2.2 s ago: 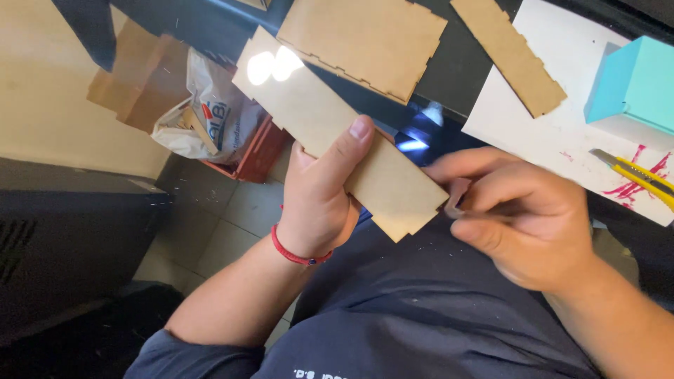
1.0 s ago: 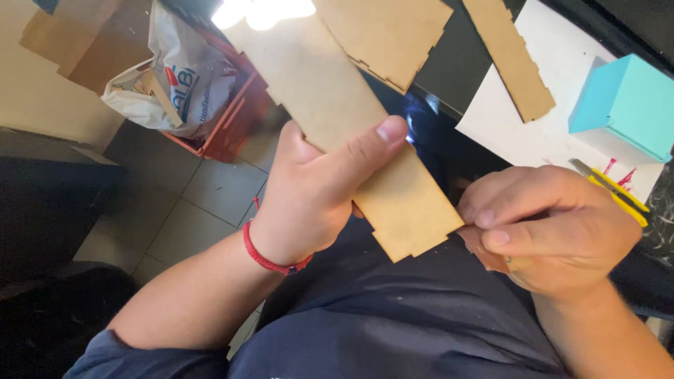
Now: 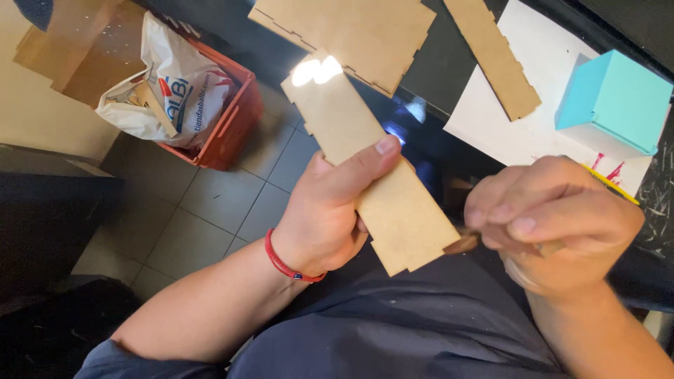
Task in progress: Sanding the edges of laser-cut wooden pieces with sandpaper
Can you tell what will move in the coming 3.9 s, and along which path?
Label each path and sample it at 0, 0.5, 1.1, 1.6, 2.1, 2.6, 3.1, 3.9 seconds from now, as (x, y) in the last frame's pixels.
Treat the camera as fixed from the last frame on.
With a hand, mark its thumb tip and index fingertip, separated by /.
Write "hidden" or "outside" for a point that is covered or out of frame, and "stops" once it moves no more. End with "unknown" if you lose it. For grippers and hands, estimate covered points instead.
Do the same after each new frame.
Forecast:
long notched wooden strip: (369, 163) (364, 164) (315, 111) (381, 115) (388, 98) (388, 82) (138, 26) (305, 81)
small piece of sandpaper: (465, 242) (450, 223) (400, 232) (405, 180) (416, 120) (419, 86) (349, 185) (402, 131)
left hand: (394, 145)/(396, 162) (391, 154)/(391, 164) (338, 162)/(315, 131) (376, 174)/(345, 142) (377, 160)/(350, 134) (375, 153)/(345, 126) (174, 82)/(154, 12) (317, 123)/(281, 96)
right hand: (486, 241)/(521, 230) (457, 211)/(486, 197) (401, 206)/(394, 197) (423, 154)/(408, 135) (439, 105)/(436, 71) (449, 63)/(443, 24) (355, 152)/(332, 150) (432, 91)/(404, 78)

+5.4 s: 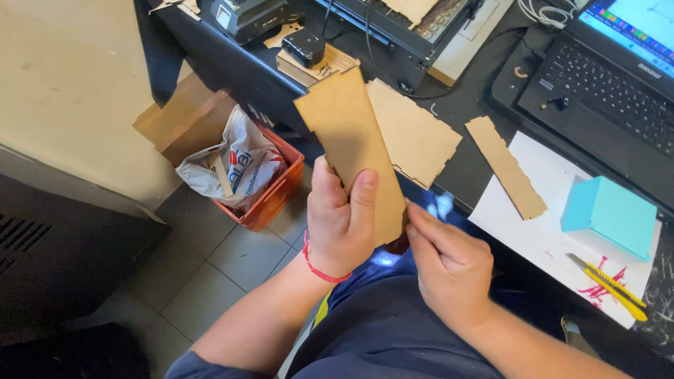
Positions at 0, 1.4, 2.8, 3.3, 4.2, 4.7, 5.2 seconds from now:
long notched wooden strip: (356, 153) (396, 197) (433, 279) (442, 281) (441, 292) (442, 300) (439, 339)
small piece of sandpaper: (400, 237) (412, 249) (466, 241) (451, 258) (486, 286) (473, 306) (461, 324)
left hand: (366, 176)/(353, 163) (391, 202)/(409, 175) (435, 284)/(411, 293) (435, 293)/(406, 289) (430, 297)/(405, 301) (434, 310)/(401, 305) (430, 351)/(393, 340)
right hand: (411, 228)/(410, 207) (424, 251)/(403, 232) (482, 241)/(468, 239) (472, 272)/(464, 261) (490, 276)/(486, 287) (500, 267)/(488, 268) (472, 314)/(458, 325)

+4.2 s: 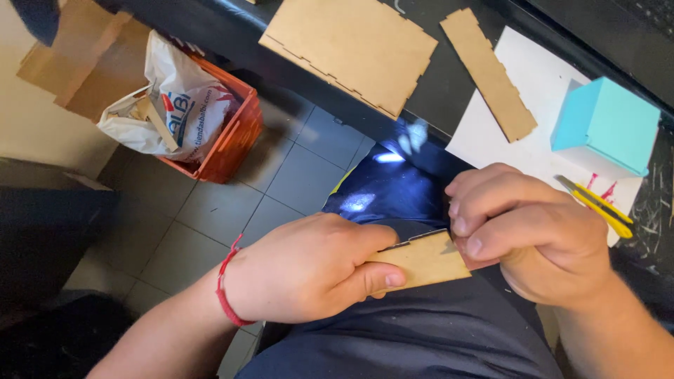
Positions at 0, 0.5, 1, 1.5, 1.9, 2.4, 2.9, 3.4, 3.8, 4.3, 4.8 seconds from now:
long notched wooden strip: (416, 263) (419, 271) (418, 301) (421, 307) (409, 263) (404, 279) (404, 280) (402, 279) (408, 284) (415, 288) (421, 293)
small piece of sandpaper: (474, 253) (457, 274) (443, 292) (426, 293) (457, 301) (454, 297) (420, 301) (425, 311) (443, 306) (432, 292) (425, 288)
left hand: (402, 276)/(373, 276) (408, 286)/(369, 278) (409, 316)/(367, 308) (416, 316)/(380, 311) (402, 269)/(361, 243) (399, 288)/(350, 236) (397, 289)/(359, 232) (399, 291)/(360, 234) (402, 291)/(360, 234) (412, 294)/(373, 233) (423, 293)/(387, 234)
right hand: (479, 240)/(473, 254) (491, 222)/(476, 223) (455, 280)/(439, 290) (448, 286)/(424, 289) (461, 300)/(456, 291) (462, 299)/(450, 292) (423, 303)/(423, 290) (431, 313)/(432, 298) (453, 314)/(450, 297) (426, 281)/(422, 285) (422, 272)/(420, 273)

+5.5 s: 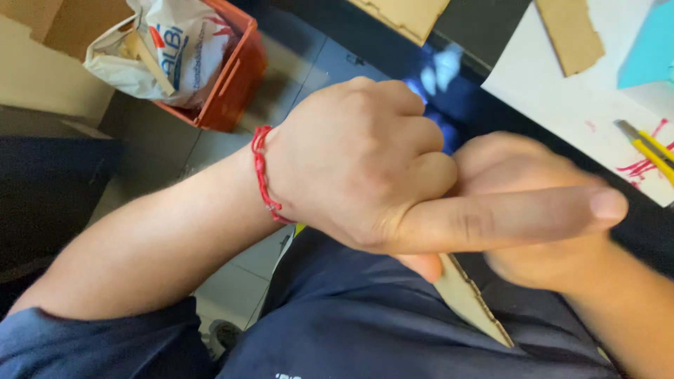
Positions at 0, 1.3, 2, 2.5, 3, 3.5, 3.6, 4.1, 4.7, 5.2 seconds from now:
long notched wooden strip: (453, 279) (451, 198) (412, 76) (412, 97) (408, 122) (402, 115) (398, 113) (399, 95) (359, 39) (268, 15)
small piece of sandpaper: hidden (481, 201) (449, 188) (461, 143) (518, 53) (488, 101) (475, 107) (500, 26) (426, 123) hidden
left hand: (441, 282)/(471, 183) (445, 93)/(529, 93) (439, 120)/(377, 159) (429, 140)/(338, 165) (417, 161)/(330, 175) (410, 156)/(328, 167) (410, 152)/(327, 167) (397, 149)/(320, 160) (385, 106)/(320, 138) (299, 52)/(299, 109)
right hand: (452, 216)/(432, 191) (459, 216)/(454, 183) (451, 149)/(408, 142) (482, 77)/(436, 124) outside outside/(434, 76) (522, 28)/(427, 97) outside (453, 61)/(396, 87) (477, 70)/(420, 86)

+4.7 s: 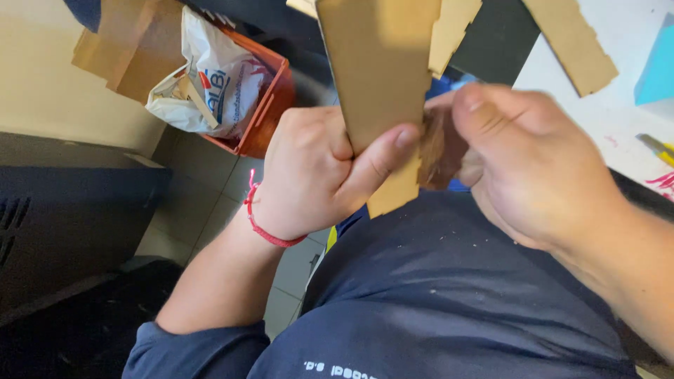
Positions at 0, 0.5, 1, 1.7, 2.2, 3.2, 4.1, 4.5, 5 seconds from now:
long notched wooden strip: (384, 89) (322, 83) (363, 157) (513, 232) (508, 193) (465, 112) (631, 238) (669, 155) (670, 152)
left hand: (406, 138)/(356, 164) (345, 108)/(341, 142) (326, 51)/outside (461, 238)/(474, 226) (424, 165)/(423, 88) (403, 85)/(380, 92) (337, 10)/(339, 21) (359, 27)/outside (370, 27)/outside
right hand: (461, 99)/(416, 119) (483, 103)/(436, 117) (411, 215)/(449, 234) (578, 249)/(552, 227) (607, 226)/(588, 210) (455, 162)/(493, 108) (609, 236)/(596, 213) (610, 201)/(599, 235) (618, 203)/(592, 209)

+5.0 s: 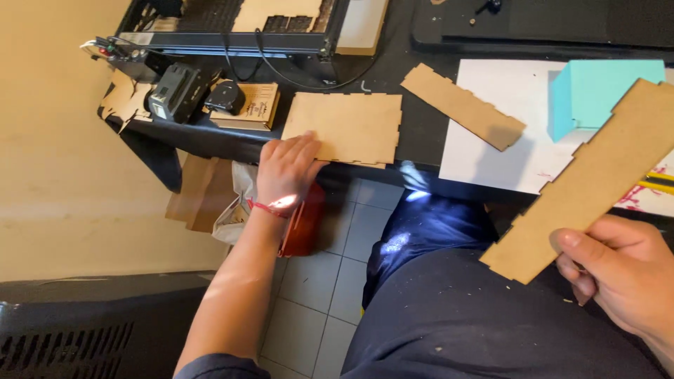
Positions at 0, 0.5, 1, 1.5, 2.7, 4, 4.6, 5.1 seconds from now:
long notched wooden strip: (584, 184) (599, 211) (589, 274) (602, 294) (575, 209) (672, 200) outside outside
large notched wooden panel: (343, 127) (342, 132) (342, 121) (360, 108) (453, 207) (453, 164) (405, 87) (405, 96)
left hand: (329, 160)/(318, 145) (321, 167)/(318, 156) (322, 130)/(335, 124) (335, 129)/(355, 108) (423, 251)/(428, 234) (409, 197)/(435, 205) (348, 157)/(350, 114) (364, 164)/(369, 119)
right hand: (565, 236)/(553, 245) (571, 228)/(571, 266) (593, 255)/(561, 212) (628, 325)/(589, 255) (558, 237)/(546, 235) outside/(667, 227) (658, 220)/(656, 234) outside/(661, 252)

